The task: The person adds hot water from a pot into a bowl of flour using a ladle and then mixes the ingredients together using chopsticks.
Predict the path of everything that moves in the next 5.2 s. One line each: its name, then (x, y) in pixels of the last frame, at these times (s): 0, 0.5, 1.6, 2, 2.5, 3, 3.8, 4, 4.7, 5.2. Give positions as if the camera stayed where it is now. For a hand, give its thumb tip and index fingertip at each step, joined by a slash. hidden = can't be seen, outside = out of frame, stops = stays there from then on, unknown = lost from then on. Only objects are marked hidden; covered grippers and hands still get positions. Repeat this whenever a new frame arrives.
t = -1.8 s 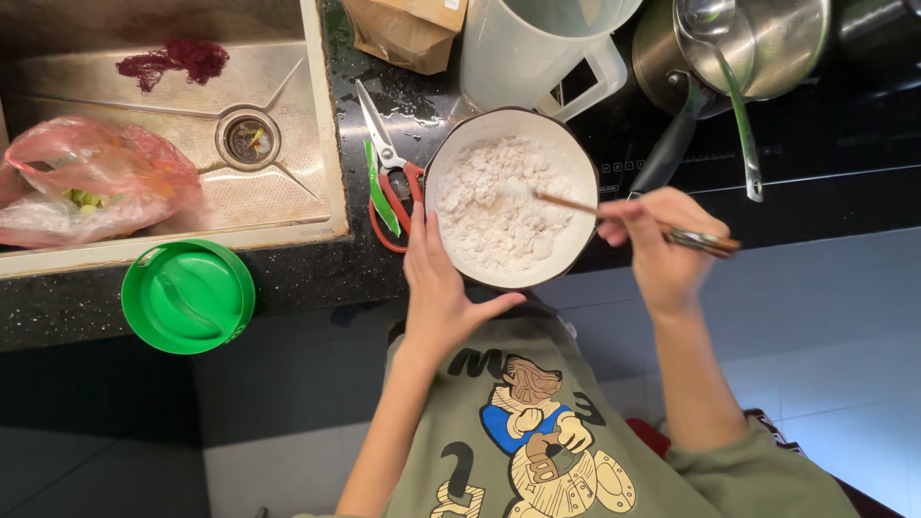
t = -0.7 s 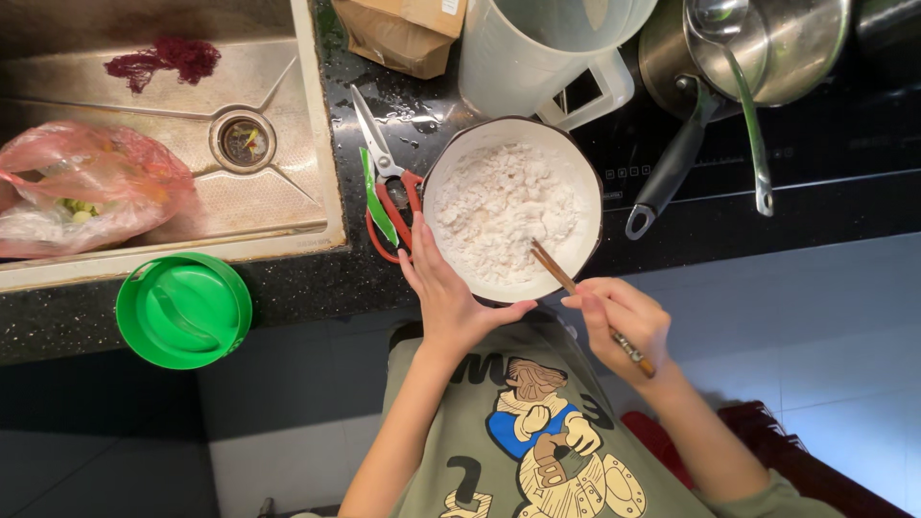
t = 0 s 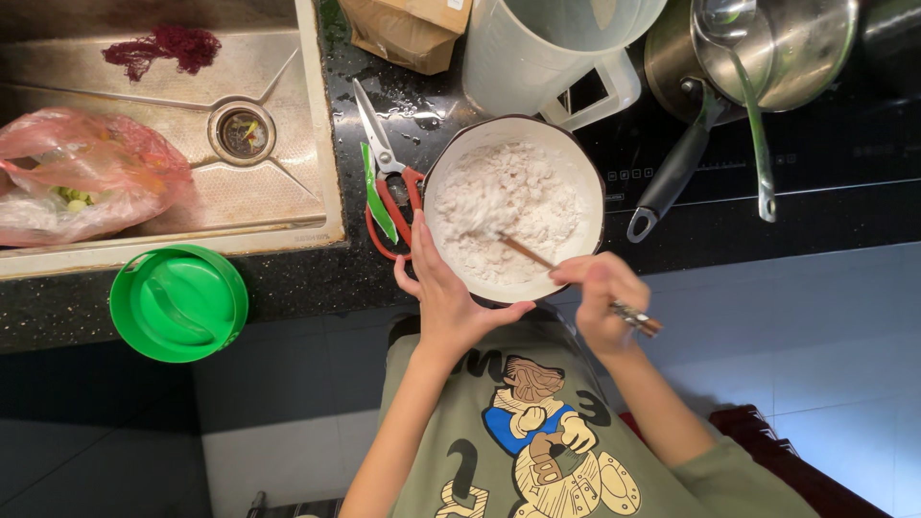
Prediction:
pair of brown wooden chopsticks: (571, 279) (561, 266) (635, 284) (542, 276) (585, 278) (581, 203) (560, 212) (522, 274) (544, 233) (636, 218)
left hand: (533, 310)/(418, 226) (532, 309)/(418, 227) (533, 308)/(420, 229) (530, 309)/(421, 228) (502, 278)/(402, 219) (438, 255)/(421, 200) stops
right hand: (595, 267)/(565, 276) (565, 265)/(551, 264) (633, 260)/(618, 275) (539, 266)/(532, 277) (621, 238)/(599, 289) (602, 168)/(584, 214) (554, 199)/(561, 221) (517, 275)/(527, 287) (534, 224)/(536, 251) (640, 183)/(645, 234)

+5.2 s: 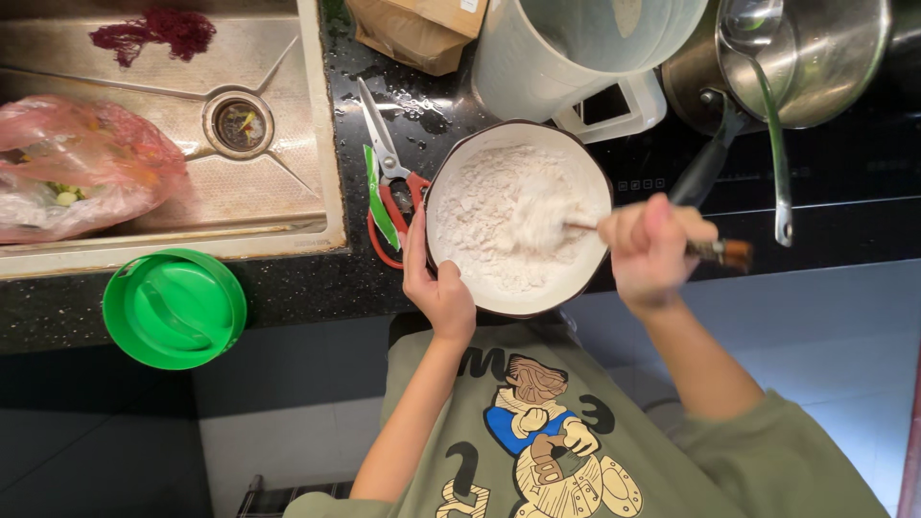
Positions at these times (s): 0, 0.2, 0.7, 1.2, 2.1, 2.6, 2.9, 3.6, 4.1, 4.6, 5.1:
pair of brown wooden chopsticks: (651, 237) (592, 214) (597, 303) (563, 345) (579, 241) (624, 299) (571, 218) (653, 258) (580, 324) (534, 259) (605, 308)
right hand: (657, 202)/(659, 253) (590, 189)/(592, 228) (587, 292)/(600, 310) (551, 351)/(566, 363) (581, 225)/(578, 254) (621, 281)/(625, 306) (568, 194)/(573, 229) (664, 250)/(674, 277) (575, 333)/(596, 341) (514, 272)/(533, 285) (597, 315)/(616, 331)

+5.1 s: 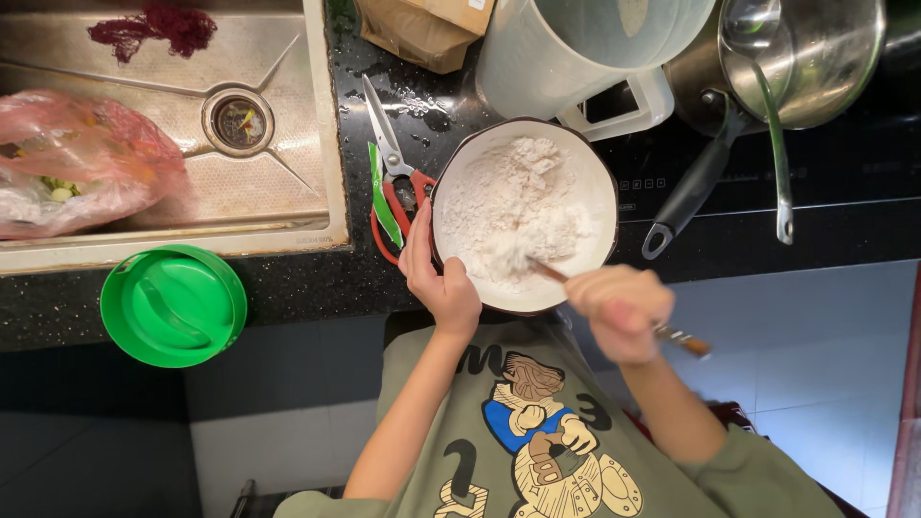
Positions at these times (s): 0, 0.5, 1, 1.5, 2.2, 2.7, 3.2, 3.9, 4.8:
pair of brown wooden chopsticks: (613, 304) (548, 318) (601, 249) (597, 315) (693, 266) (693, 266) (695, 259) (713, 288) (740, 289)
left hand: (448, 260)/(428, 205) (450, 262)/(426, 207) (451, 261)/(429, 207) (450, 261)/(428, 207) (555, 286)/(559, 230) (533, 254)/(547, 227) (516, 243)/(517, 225) (554, 260)/(559, 240) (547, 246)/(548, 223)
right hand: (606, 310)/(623, 327) (538, 325)/(553, 335) (602, 247)/(615, 271) (597, 326)/(616, 337) (764, 244)/(722, 289) (758, 249)/(726, 284) (782, 244)/(741, 286) (734, 303)/(738, 310) (787, 323)/(790, 307)

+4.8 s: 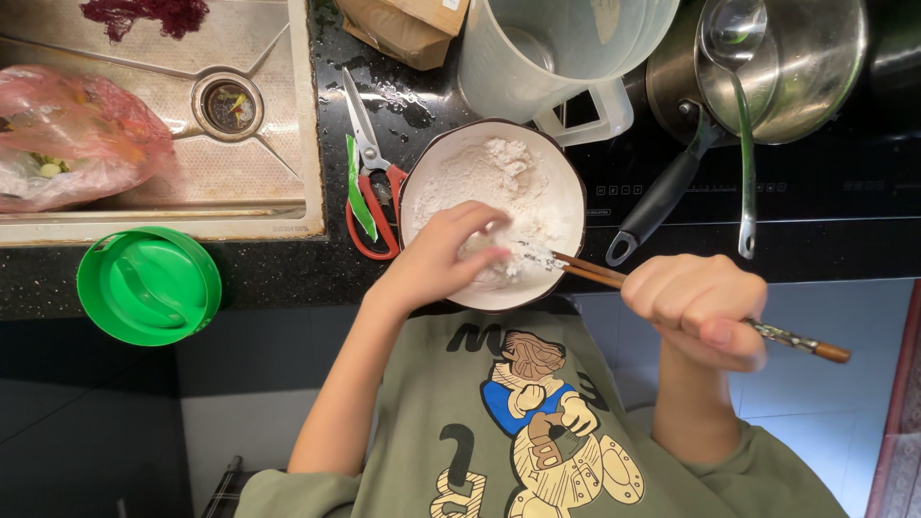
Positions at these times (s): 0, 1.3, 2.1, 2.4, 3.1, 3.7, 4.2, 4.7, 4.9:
pair of brown wooden chopsticks: (676, 301) (636, 269) (650, 284) (687, 283) (634, 278) (637, 286) (679, 287) (667, 283) (642, 281)
left hand: (505, 251)/(507, 229) (538, 263)/(540, 248) (499, 273)/(500, 262) (502, 251)/(496, 237) (541, 277)/(550, 245) (513, 277)/(512, 267) (488, 235)/(491, 232) (502, 266)/(509, 235) (549, 288)/(553, 248)
right hand: (712, 336)/(725, 321) (728, 237)/(689, 291) (760, 255)/(735, 307) (801, 264)/(762, 313) (727, 255)/(709, 300) (730, 256)/(718, 300) (782, 271)/(752, 317) (764, 260)/(739, 304) (735, 252)/(715, 296)

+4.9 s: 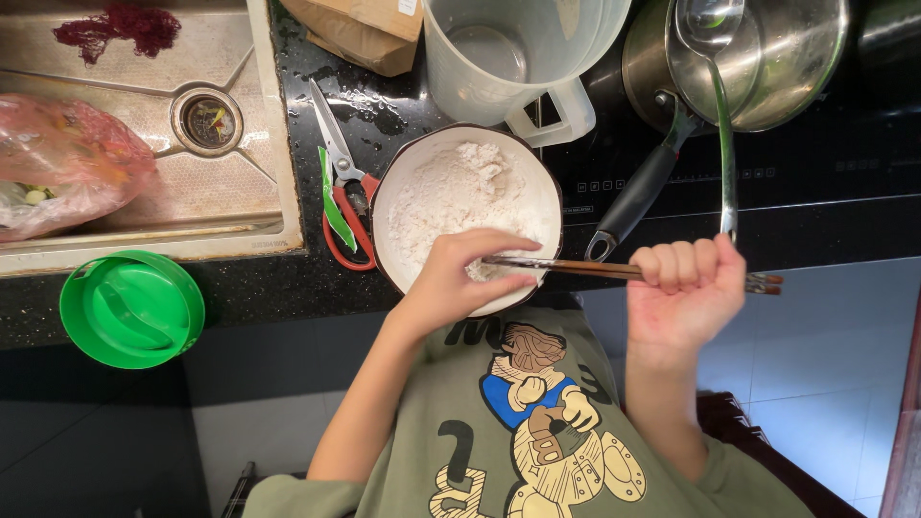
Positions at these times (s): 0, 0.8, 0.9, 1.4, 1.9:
pair of brown wooden chopsticks: (632, 272) (687, 263) (668, 268) (654, 267) (646, 265)
left hand: (528, 286)/(530, 245) (444, 251)/(447, 239) (463, 243)/(466, 226) (476, 244)/(468, 241) (471, 232)/(452, 249)
right hand: (725, 237)/(707, 285) (790, 236)/(772, 283) (766, 240)/(754, 286) (748, 236)/(735, 282) (734, 231)/(726, 278)

